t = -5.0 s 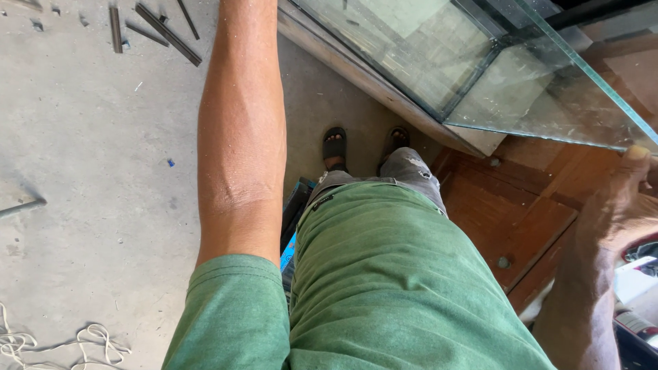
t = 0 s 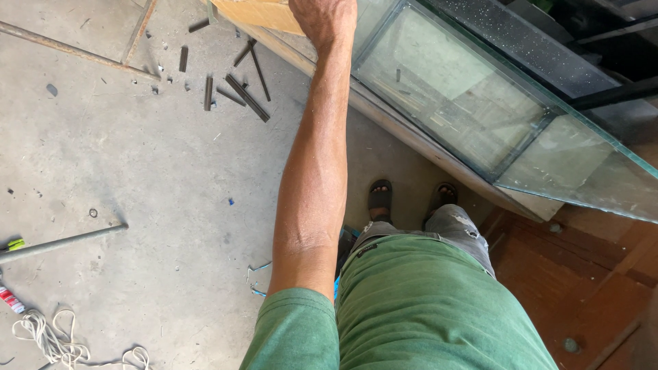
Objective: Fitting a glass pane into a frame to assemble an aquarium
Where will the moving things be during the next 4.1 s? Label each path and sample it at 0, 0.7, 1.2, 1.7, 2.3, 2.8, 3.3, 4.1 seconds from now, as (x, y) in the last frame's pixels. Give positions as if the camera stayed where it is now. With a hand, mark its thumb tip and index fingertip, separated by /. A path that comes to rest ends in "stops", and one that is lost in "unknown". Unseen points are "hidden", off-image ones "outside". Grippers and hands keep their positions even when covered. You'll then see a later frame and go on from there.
large clear glass pane: hidden (489, 108) (488, 105) (494, 111) (497, 92) (502, 96) stops

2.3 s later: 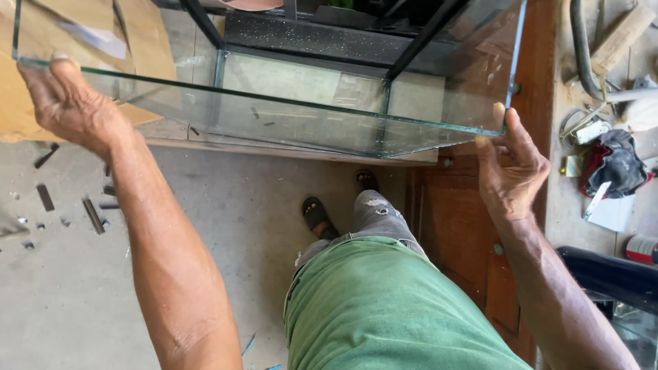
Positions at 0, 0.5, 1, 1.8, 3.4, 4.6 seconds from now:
large clear glass pane: (283, 121) (291, 121) (292, 121) (291, 120) (281, 136) (288, 127)
left hand: (56, 61)/(44, 46) (56, 62)/(58, 81) (60, 67)/(62, 88) (57, 64)/(58, 97) (60, 65)/(22, 63) (69, 62)/(32, 59)
right hand: (482, 138)/(513, 111) (479, 139)/(513, 111) (479, 139)/(512, 111) (481, 139)/(513, 111) (478, 141)/(492, 112) (484, 139)/(511, 112)

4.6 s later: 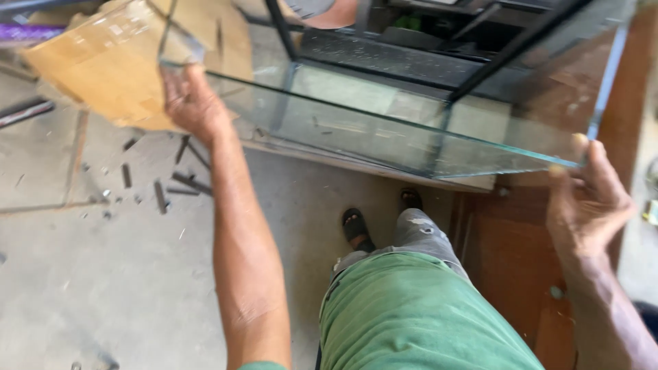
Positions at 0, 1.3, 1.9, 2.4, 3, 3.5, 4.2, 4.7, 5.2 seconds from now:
large clear glass pane: (360, 136) (377, 132) (364, 133) (361, 134) (373, 124) (386, 106) (391, 94) (389, 103) (360, 149)
left hand: (192, 65)/(164, 61) (192, 65)/(194, 80) (187, 62)/(163, 61) (186, 62)/(160, 59) (192, 61)/(196, 61) (193, 57)/(193, 57) (199, 61)/(186, 56) stops
right hand: (558, 168)/(593, 143) (557, 168)/(597, 142) (556, 167)/(599, 142) (559, 166)/(600, 141) (562, 167)/(603, 140) (556, 171)/(601, 141) (565, 170)/(595, 144) (589, 188)/(591, 170) unknown

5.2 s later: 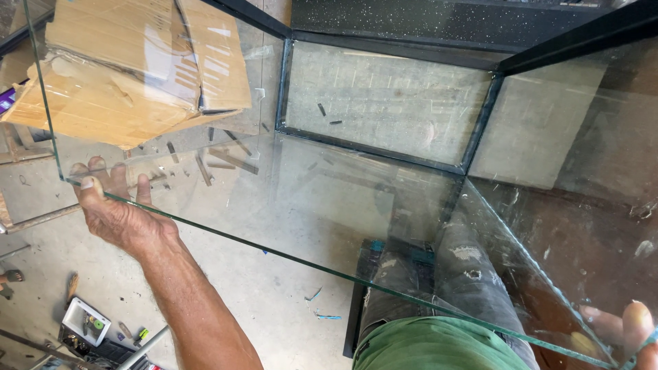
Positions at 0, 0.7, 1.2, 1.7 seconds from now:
large clear glass pane: (327, 214) (325, 217) (322, 219) (308, 248)

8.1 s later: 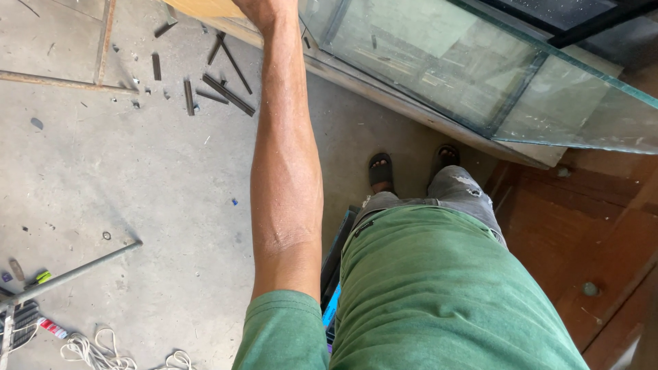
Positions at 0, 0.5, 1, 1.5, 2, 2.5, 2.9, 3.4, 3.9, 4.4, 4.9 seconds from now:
large clear glass pane: (463, 72) (482, 71) (508, 70) (496, 57) (504, 61) stops

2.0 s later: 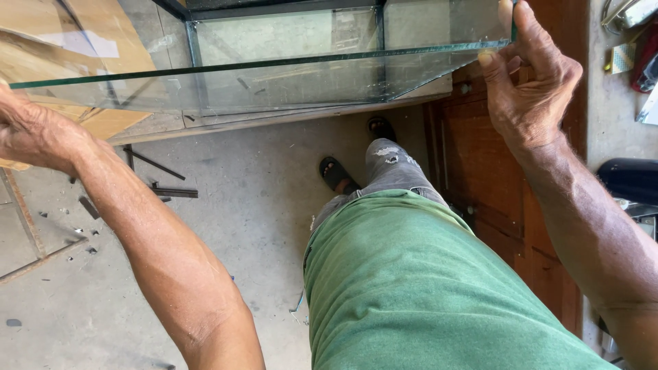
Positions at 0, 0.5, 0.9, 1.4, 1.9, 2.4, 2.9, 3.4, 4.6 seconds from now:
left hand: outside/(10, 89) outside outside outside outside outside/(7, 80) outside/(9, 87) outside/(10, 89) outside/(11, 116)

